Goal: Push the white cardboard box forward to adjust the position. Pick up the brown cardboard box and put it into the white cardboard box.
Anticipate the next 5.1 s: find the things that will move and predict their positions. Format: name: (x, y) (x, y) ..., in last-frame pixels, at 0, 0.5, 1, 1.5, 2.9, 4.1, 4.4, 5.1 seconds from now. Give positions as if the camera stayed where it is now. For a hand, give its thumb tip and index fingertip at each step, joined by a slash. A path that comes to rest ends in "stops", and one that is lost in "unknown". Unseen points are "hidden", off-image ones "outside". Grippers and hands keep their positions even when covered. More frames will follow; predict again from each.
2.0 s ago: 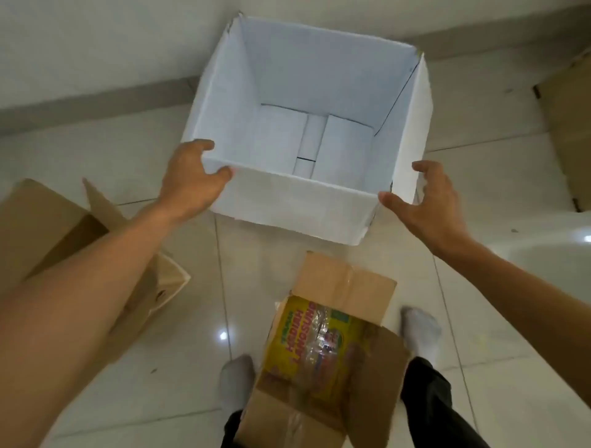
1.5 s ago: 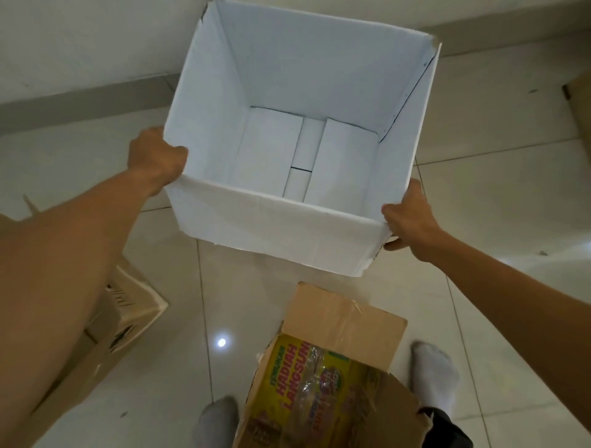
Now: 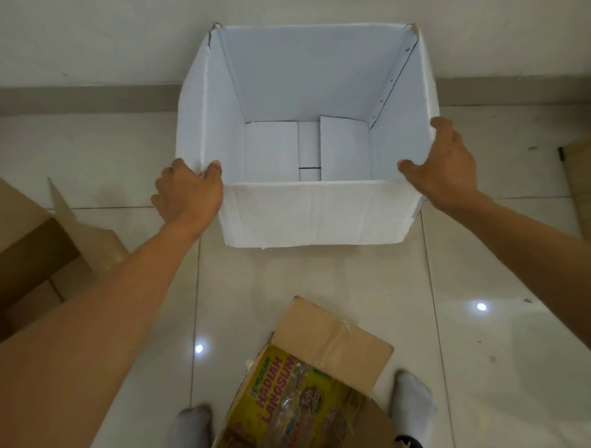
white cardboard box: (309, 139) (321, 186) stops
plain brown cardboard box: (46, 268) (46, 268) (46, 268) (70, 294) (75, 296) (63, 298) stops
small cardboard box with yellow printed interior: (305, 397) (305, 397) (305, 397) (305, 397) (305, 397) (305, 397) (289, 417) (304, 413)
left hand: (213, 162)/(184, 166) (71, 294)/(50, 266) outside outside outside outside outside (233, 435)/(232, 421)
right hand: (401, 162)/(433, 122) (188, 297)/(219, 241) (23, 404)/(57, 326) (85, 297)/(101, 252) (86, 389)/(123, 379) (348, 355)/(360, 308) (353, 351)/(366, 328) outside/(395, 443)

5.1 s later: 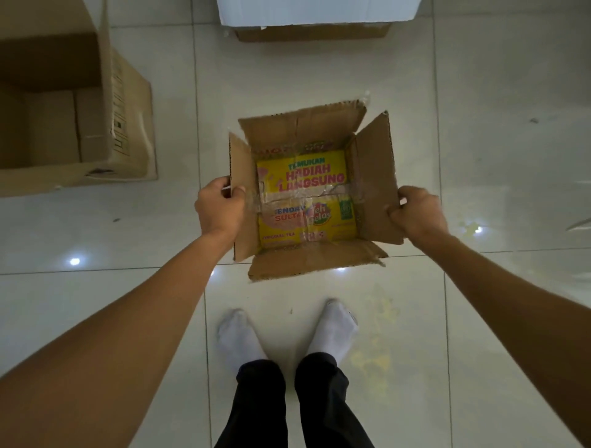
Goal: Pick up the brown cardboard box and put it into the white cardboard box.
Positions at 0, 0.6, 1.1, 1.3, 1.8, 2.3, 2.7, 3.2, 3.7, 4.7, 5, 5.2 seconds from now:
plain brown cardboard box: (65, 111) (65, 111) (65, 111) (65, 111) (65, 111) (66, 110) (54, 109) outside outside outside outside outside
left hand: (240, 184)/(239, 178) (239, 175)/(237, 176) (164, 174)/(153, 154) (83, 176)/(76, 163) outside outside outside outside outside unknown
right hand: (391, 203)/(391, 200) (392, 209)/(392, 208) (309, 192)/(329, 163) (200, 194)/(226, 168) (48, 124)/(100, 89) (79, 108)/(110, 100) (64, 102)/(79, 108) (11, 58)/(14, 65) outside outside outside outside

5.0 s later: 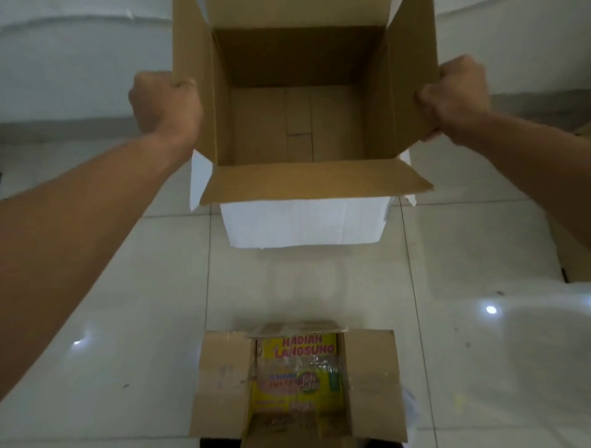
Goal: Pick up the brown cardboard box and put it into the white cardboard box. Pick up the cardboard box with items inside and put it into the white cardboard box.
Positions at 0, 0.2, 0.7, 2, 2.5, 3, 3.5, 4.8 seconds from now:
plain brown cardboard box: (300, 106) (303, 118) (299, 143) (303, 145) stops
small cardboard box with yellow printed interior: (297, 381) (297, 381) (297, 381) (297, 381) (297, 381) (299, 381) (302, 394) (291, 102)
left hand: (187, 85)/(185, 98) (208, 103)/(209, 109) (217, 135)/(214, 141) (239, 302)/(210, 285) (225, 400)/(191, 385) (221, 409)/(199, 402) (218, 422)/outside (196, 94)/(186, 119)
right hand: (419, 93)/(418, 94) (404, 109)/(404, 110) (376, 138)/(381, 136) (359, 290)/(367, 269) (357, 403)/(370, 374) (379, 404)/(397, 385) (391, 414)/(385, 410) (402, 80)/(404, 99)

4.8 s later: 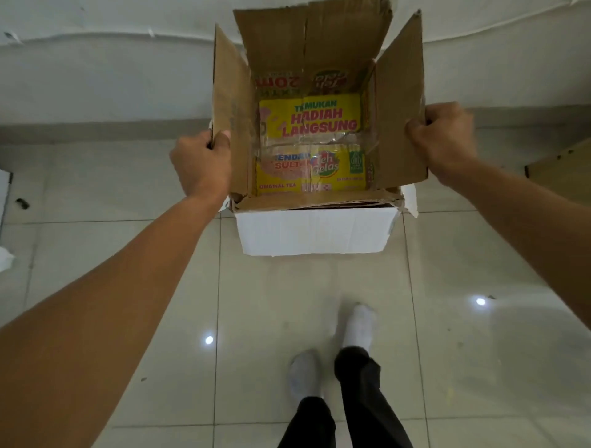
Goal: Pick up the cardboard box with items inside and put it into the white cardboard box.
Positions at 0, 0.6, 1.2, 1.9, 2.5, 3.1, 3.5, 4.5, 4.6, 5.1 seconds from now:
white cardboard box: (314, 226) (314, 226) (314, 226) (314, 226) (314, 226) (314, 226) (314, 226) (357, 227) (377, 230) (464, 249)
plain brown cardboard box: (311, 153) (311, 153) (311, 153) (311, 153) (311, 153) (311, 153) (311, 153) (348, 159) (364, 159) (438, 180)
small cardboard box with yellow printed interior: (311, 134) (311, 152) (304, 163) (302, 165) (304, 164) (307, 167) (309, 164) (356, 171) (381, 174) (479, 195)
left hand: (226, 130)/(220, 157) (246, 156)/(243, 172) (272, 170)/(253, 152) (298, 188)/(253, 162) (300, 189)/(256, 160) (297, 199)/(246, 160) (257, 182)/(219, 159) (289, 183)/(285, 184) (313, 186)/(309, 188) (422, 203)/(412, 206)
right hand: (414, 121)/(415, 136) (378, 150)/(378, 159) (361, 171)/(360, 150) (321, 144)/(324, 139) (325, 143)/(326, 119) (367, 199)/(362, 169) (383, 179)/(398, 147) (443, 190)/(442, 190) (468, 192)/(466, 192) (563, 211)/(560, 208)

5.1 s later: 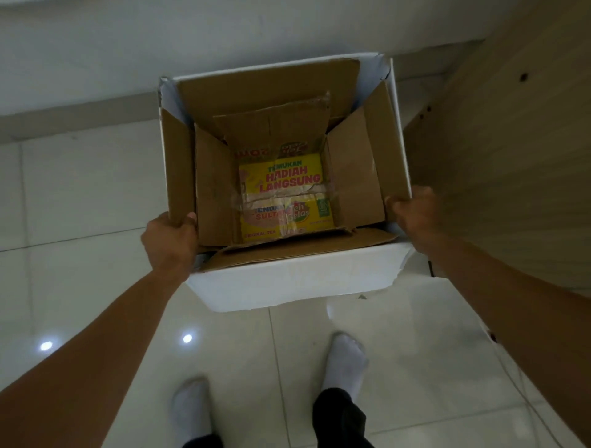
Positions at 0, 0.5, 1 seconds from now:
white cardboard box: (295, 254) (351, 243) (362, 243)
plain brown cardboard box: (282, 164) (337, 155) (344, 155)
small cardboard box with yellow printed interior: (284, 188) (332, 178) (338, 180)
left hand: (187, 214)/(183, 218) (246, 203)/(242, 208) (253, 207)/(245, 211)
right hand: (390, 196)/(394, 190) (436, 193)/(452, 186) (444, 191)/(461, 184)

